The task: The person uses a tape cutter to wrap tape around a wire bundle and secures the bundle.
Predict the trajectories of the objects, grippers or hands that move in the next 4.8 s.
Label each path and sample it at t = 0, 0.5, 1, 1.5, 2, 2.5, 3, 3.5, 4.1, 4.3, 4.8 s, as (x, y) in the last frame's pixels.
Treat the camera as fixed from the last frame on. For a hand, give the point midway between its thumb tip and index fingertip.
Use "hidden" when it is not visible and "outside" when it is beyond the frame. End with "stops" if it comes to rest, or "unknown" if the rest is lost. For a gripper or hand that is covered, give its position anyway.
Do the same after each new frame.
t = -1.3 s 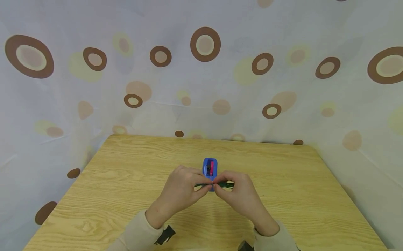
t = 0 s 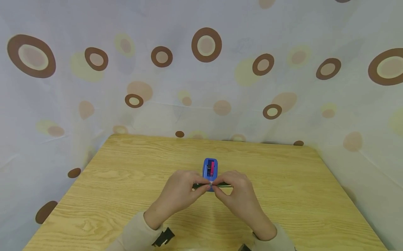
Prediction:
green wire bundle: (212, 185) (213, 186) (214, 188) (215, 189) (215, 194) (213, 199) (211, 204) (210, 208) (209, 216) (208, 217) (206, 223)
left hand: (215, 184) (216, 185) (214, 187) (211, 189) (208, 192) (205, 196) (204, 201) (204, 205) (203, 212) (202, 214) (201, 219)
right hand: (217, 185) (218, 186) (224, 186) (228, 189) (230, 194) (228, 197) (226, 201) (225, 205) (224, 212) (223, 214) (221, 219)

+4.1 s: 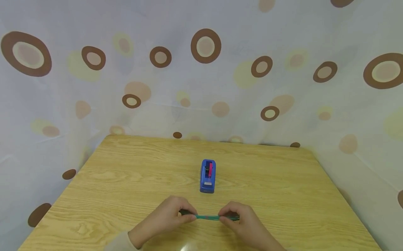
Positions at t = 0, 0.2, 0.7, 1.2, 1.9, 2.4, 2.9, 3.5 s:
green wire bundle: (207, 218) (206, 219) (205, 225) (203, 231) (203, 236) stops
left hand: (202, 214) (201, 216) (199, 221) (199, 227) (197, 231) (196, 232) (198, 230) (203, 221)
right hand: (222, 214) (221, 215) (219, 221) (217, 227) (218, 232) (219, 233) (219, 229) (220, 222)

